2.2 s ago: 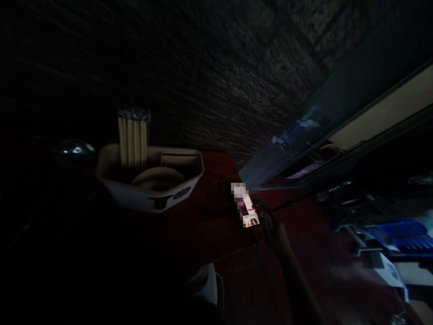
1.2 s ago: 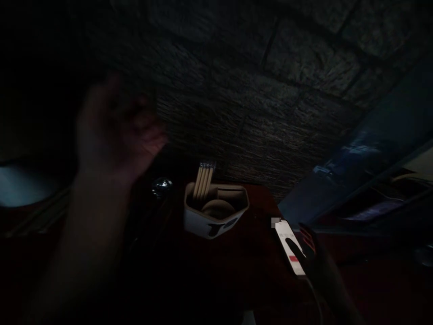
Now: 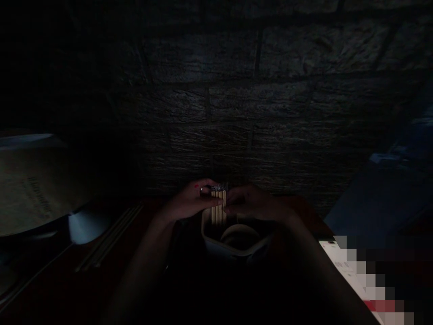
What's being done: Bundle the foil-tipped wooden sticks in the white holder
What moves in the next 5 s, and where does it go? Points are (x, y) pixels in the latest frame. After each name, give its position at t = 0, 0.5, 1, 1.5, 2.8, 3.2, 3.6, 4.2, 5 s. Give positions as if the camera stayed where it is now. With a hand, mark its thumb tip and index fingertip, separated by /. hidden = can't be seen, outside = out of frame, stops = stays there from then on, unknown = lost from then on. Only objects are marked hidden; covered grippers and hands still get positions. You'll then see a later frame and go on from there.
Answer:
left hand: (223, 202)/(222, 190) (222, 203)/(225, 201) (222, 203)/(220, 206) (222, 204)/(220, 203) (220, 204)/(220, 197) (213, 203)/(215, 198) (215, 202)/(214, 203) (218, 204)/(217, 205) (218, 204)/(216, 206)

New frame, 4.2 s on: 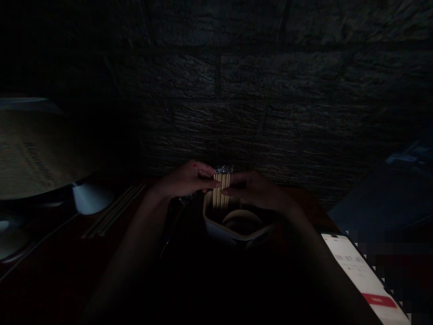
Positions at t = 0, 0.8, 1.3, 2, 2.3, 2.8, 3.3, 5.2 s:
left hand: (222, 186)/(220, 188) (222, 187)/(219, 189) (222, 190)/(221, 191) (224, 190)/(221, 191) (224, 190)/(221, 190) (225, 188)/(221, 190) (226, 186)/(223, 188) (220, 198)/(223, 189)

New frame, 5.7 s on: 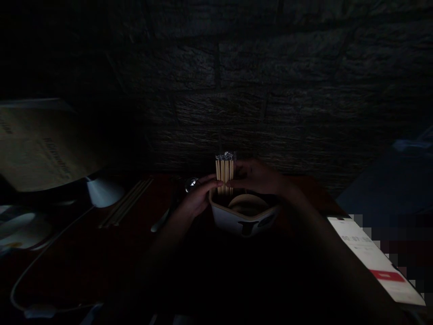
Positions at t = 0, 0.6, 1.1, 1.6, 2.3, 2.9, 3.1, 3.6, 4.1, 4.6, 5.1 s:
right hand: (228, 185)/(224, 177) (227, 185)/(222, 175) (230, 183)/(222, 173) (227, 179)/(221, 173) (228, 180)/(220, 172) (227, 181)/(220, 169) (225, 180)/(220, 167) (225, 182)/(219, 168) (235, 184)/(230, 176) (232, 180)/(226, 174) (230, 179)/(223, 172)

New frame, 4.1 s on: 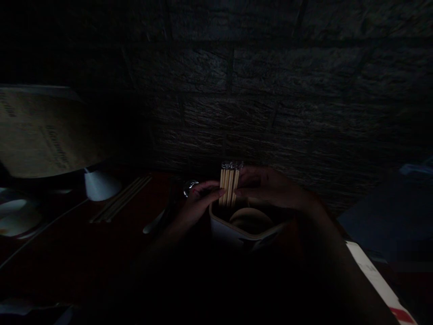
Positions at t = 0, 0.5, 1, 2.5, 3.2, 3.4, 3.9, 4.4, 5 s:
bundle of foil-tipped wooden sticks: (229, 184) (229, 184) (229, 183) (229, 183) (230, 183) (230, 180) (236, 174) stops
left hand: (225, 189)/(223, 185) (225, 189)/(223, 183) (224, 189)/(223, 185) (227, 190)/(226, 186) (233, 202)/(238, 189) (235, 200)/(240, 191) (234, 192)/(244, 181) (232, 176)/(235, 172) (233, 176)/(237, 172)
right hand: (237, 194)/(232, 185) (234, 190)/(228, 182) (232, 188)/(226, 180) (235, 196)/(228, 186) (242, 200)/(237, 191) (243, 193)/(240, 193) (245, 188)/(239, 180) (236, 181)/(234, 177) (236, 177)/(231, 173)

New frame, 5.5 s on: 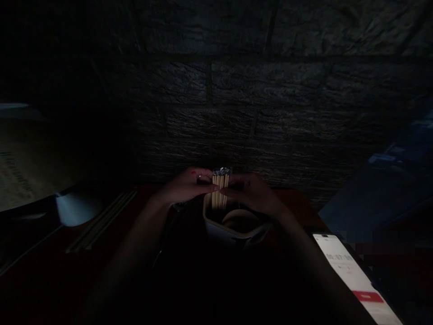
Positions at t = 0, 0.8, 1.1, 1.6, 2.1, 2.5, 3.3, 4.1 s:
left hand: (220, 188)/(221, 185) (223, 181)/(223, 183) (225, 182)/(225, 181) (223, 182)/(225, 178) (222, 184)/(227, 178) (222, 186)/(227, 181) (218, 185)/(219, 179) (221, 185)/(219, 182)

